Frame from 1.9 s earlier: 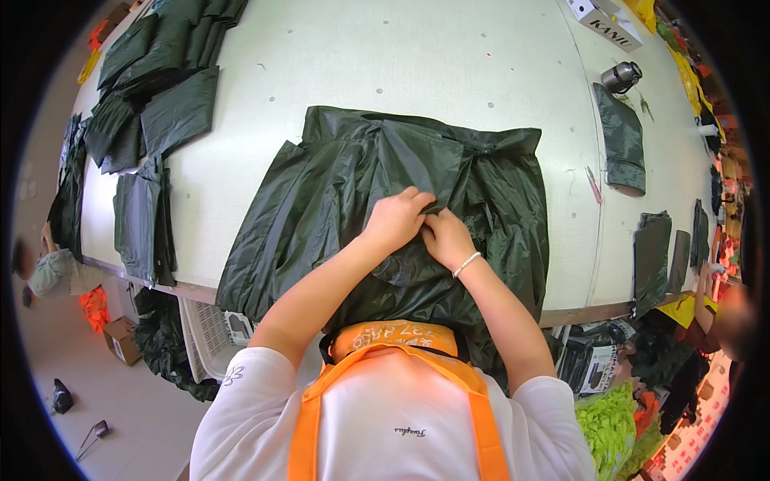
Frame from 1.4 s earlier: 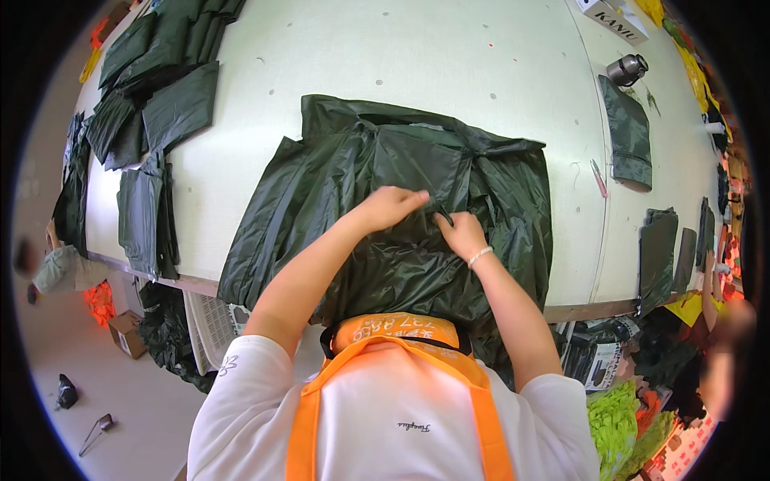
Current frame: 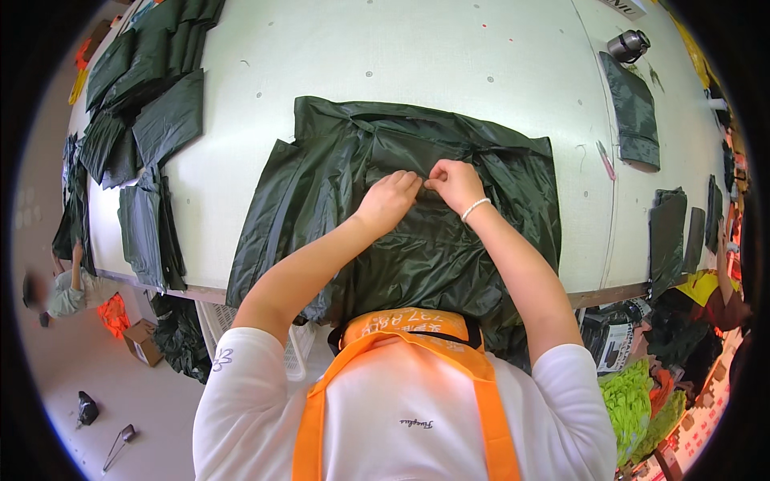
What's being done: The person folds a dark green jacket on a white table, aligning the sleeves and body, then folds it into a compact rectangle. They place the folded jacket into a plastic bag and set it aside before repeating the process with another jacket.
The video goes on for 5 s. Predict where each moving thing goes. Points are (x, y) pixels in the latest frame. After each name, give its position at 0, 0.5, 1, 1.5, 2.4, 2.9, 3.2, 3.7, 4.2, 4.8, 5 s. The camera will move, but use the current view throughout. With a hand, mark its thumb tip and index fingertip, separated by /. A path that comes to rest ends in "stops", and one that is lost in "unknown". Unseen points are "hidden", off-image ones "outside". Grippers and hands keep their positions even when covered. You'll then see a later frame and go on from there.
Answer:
dark green rain jacket: (409, 240) (410, 226) (413, 212) (407, 205) (426, 208) (428, 206) (432, 199) (418, 202) (402, 210) (393, 222) (378, 233)
pink thread snips: (606, 161) (606, 161) (606, 161) (606, 161) (606, 161) (606, 161) (606, 161) (606, 161) (596, 158) (388, 134) (319, 160)
left hand: (413, 202)/(420, 184) (415, 176)/(422, 156) (415, 104)/(416, 94) (430, 143)/(432, 112) (478, 129)/(468, 112) (467, 106)/(459, 111) (487, 116)/(474, 115) (395, 100)/(390, 104) (314, 161)/(288, 166) (309, 154)/(315, 146) (312, 164)/(294, 144)
right hand: (428, 185)/(434, 181) (427, 159)/(432, 151) (435, 157)/(429, 145) (435, 106)/(446, 101) (486, 120)/(489, 114) (484, 115)/(489, 111) (487, 114)/(490, 112) (501, 115)/(506, 116) (594, 165)/(603, 160) (415, 133)/(415, 115) (340, 153)/(336, 133)

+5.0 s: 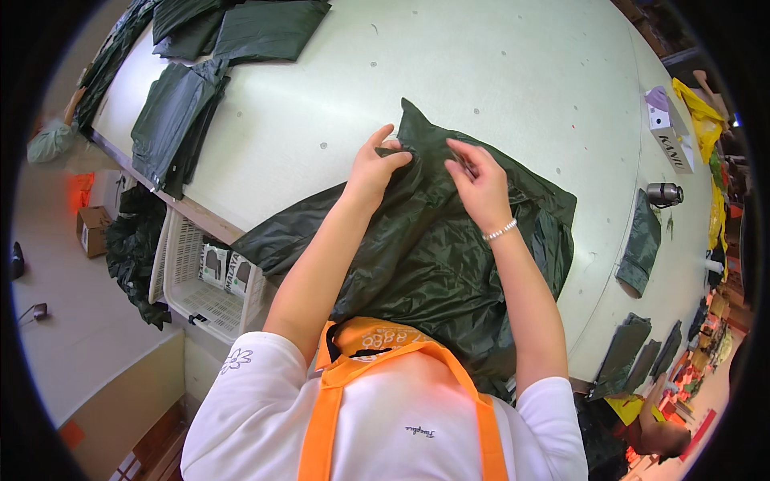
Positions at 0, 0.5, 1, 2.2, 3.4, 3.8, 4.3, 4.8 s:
dark green rain jacket: (427, 247) (415, 241) (407, 240) (407, 242) (412, 244) (420, 244) (428, 244) (495, 248)
pink thread snips: (464, 165) (436, 141) (427, 161) (421, 159) (442, 143) (446, 143) (462, 148) (568, 241)
left hand: (407, 156)/(392, 128) (412, 162)/(406, 116) (412, 161)/(404, 110) (407, 149)/(408, 132) (419, 145)/(415, 138) (420, 150)/(422, 144) (421, 149)/(425, 142) (483, 175)/(492, 146)
right hand: (446, 164)/(451, 146) (430, 149)/(430, 156) (429, 171)/(437, 169) (426, 172)/(437, 162) (434, 149)/(449, 140) (439, 150)/(455, 146) (452, 155)/(465, 151) (556, 240)/(562, 243)

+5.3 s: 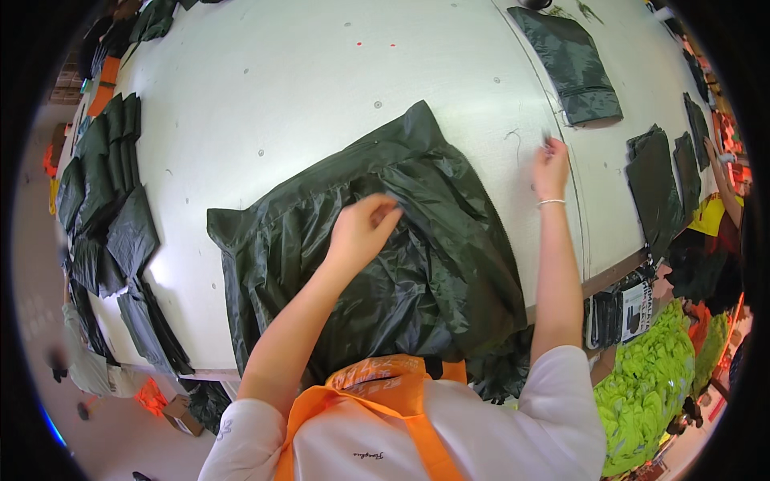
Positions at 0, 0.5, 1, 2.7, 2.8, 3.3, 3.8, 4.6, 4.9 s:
dark green rain jacket: (379, 259) (363, 274) (414, 447) (278, 312) (265, 292) (296, 272) (300, 305) (343, 268) (345, 258)
pink thread snips: (547, 143) (585, 173) (585, 173) (585, 173) (585, 173) (585, 173) (585, 173) (573, 150) (563, 188)
left hand: (395, 215)/(392, 204) (415, 204)/(396, 205) outside (274, 301)/(225, 281) (326, 350)/(290, 329) (283, 273)/(255, 252) (345, 331)/(358, 310) (365, 333)/(374, 307) (496, 255)/(495, 238)
right hand: (537, 146)/(547, 139) (436, 241)/(443, 216) (440, 307)/(441, 268) (329, 270)/(316, 217) (368, 345)/(355, 306) (363, 241)/(362, 202) (435, 326)/(437, 302) (572, 153)/(577, 142) (552, 193)/(555, 181)

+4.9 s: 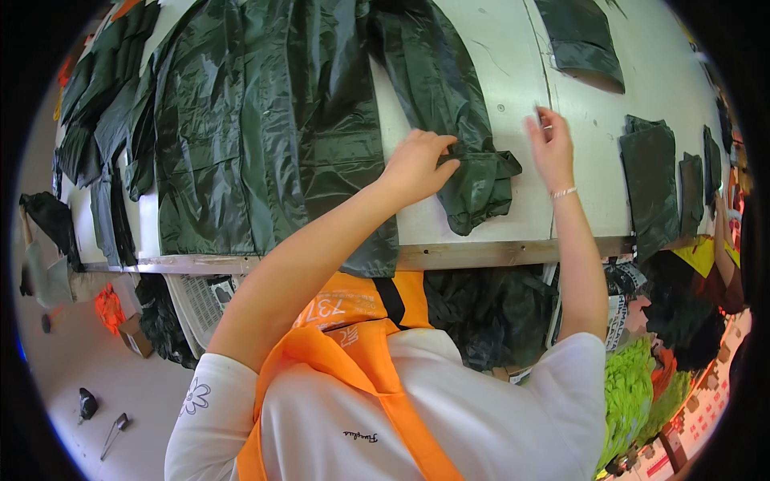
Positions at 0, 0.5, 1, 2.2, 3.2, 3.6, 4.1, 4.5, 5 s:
pink thread snips: (541, 120) (475, 162) (470, 130) (471, 143) (509, 196) (500, 178) (494, 187) (568, 191) (593, 190)
left hand: (447, 162)/(450, 145) (450, 150)/(447, 153) (437, 166)/(429, 150) (436, 160)/(428, 159) (374, 100)/(393, 105) (378, 104)/(397, 108) (385, 108)/(395, 113) (388, 110)/(392, 114) (484, 173)/(497, 139)
right hand: (528, 125)/(534, 115) (466, 155)/(467, 146) (449, 130)/(449, 139) (466, 151)/(468, 140) (466, 192)/(486, 176) (470, 167)/(475, 166) (470, 174)/(474, 175) (552, 172)/(548, 177) (565, 167)/(560, 169)

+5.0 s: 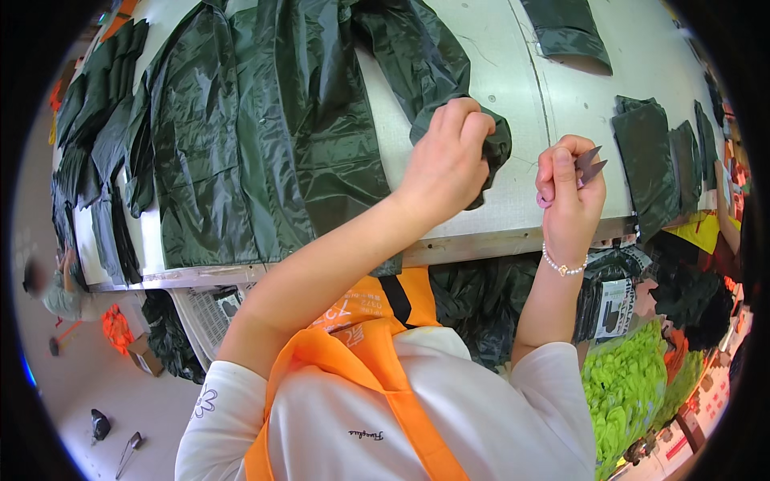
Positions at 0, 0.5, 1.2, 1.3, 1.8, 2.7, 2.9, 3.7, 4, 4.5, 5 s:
dark green rain jacket: (274, 132) (278, 133) (281, 128) (280, 129) (283, 131) (274, 131) (276, 127) (253, 144) (242, 138) (241, 144) (243, 147)
pink thread snips: (587, 166) (511, 158) (520, 141) (516, 134) (487, 157) (490, 145) (482, 155) (501, 164) (455, 157) (489, 136) (558, 171)
left hand: (480, 162)/(489, 127) (446, 130)/(460, 115) (462, 164)/(458, 154) (466, 163)/(462, 154) (453, 131)/(452, 134) (442, 123)/(439, 126) (370, 176)/(370, 169) (403, 197)/(397, 148) (379, 150)/(376, 133) (381, 147)/(373, 133) (373, 173)/(358, 176)
right hand: (558, 147)/(554, 151) (482, 153)/(489, 153) (483, 149)/(482, 154) (485, 142)/(480, 150) (481, 160)/(488, 152) (462, 162)/(470, 142) (452, 164)/(459, 142) (461, 179)/(458, 142) (430, 198)/(415, 157) (432, 142)/(440, 138) (527, 147)/(541, 163)

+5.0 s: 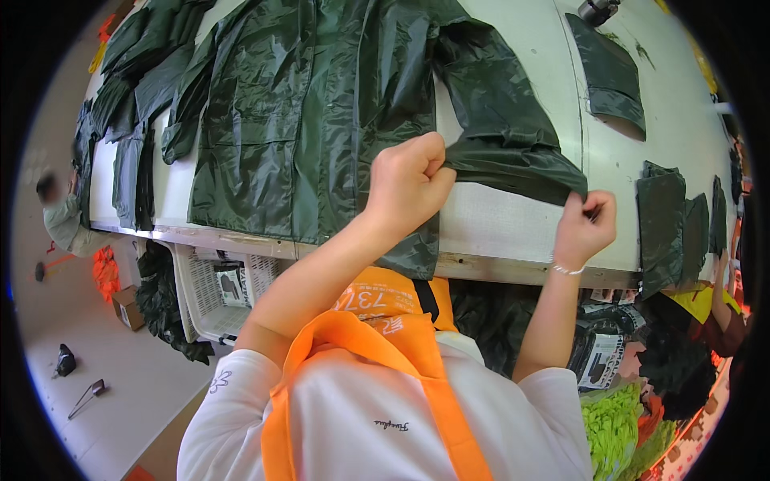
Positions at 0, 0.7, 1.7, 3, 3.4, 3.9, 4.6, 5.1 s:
dark green rain jacket: (325, 120) (331, 120) (343, 118) (232, 116) (190, 112) (205, 103) (208, 106) (202, 107)
pink thread snips: (591, 213) (555, 242) (501, 211) (197, 133) (189, 130) (192, 137) (189, 123) (182, 131)
left hand: (443, 179)/(432, 177) (470, 205)/(460, 200) (464, 205)/(462, 202) (193, 168)/(198, 160) (169, 146)/(168, 131) (184, 134)/(191, 124) (189, 135)/(193, 135) (184, 127)/(188, 127)
right hand: (569, 189)/(579, 204) (528, 237)/(548, 228) (494, 217)/(502, 209) (193, 141)/(195, 133) (185, 140)/(188, 140) (190, 140)/(188, 134) (186, 127)/(191, 120) (179, 135)/(184, 127)

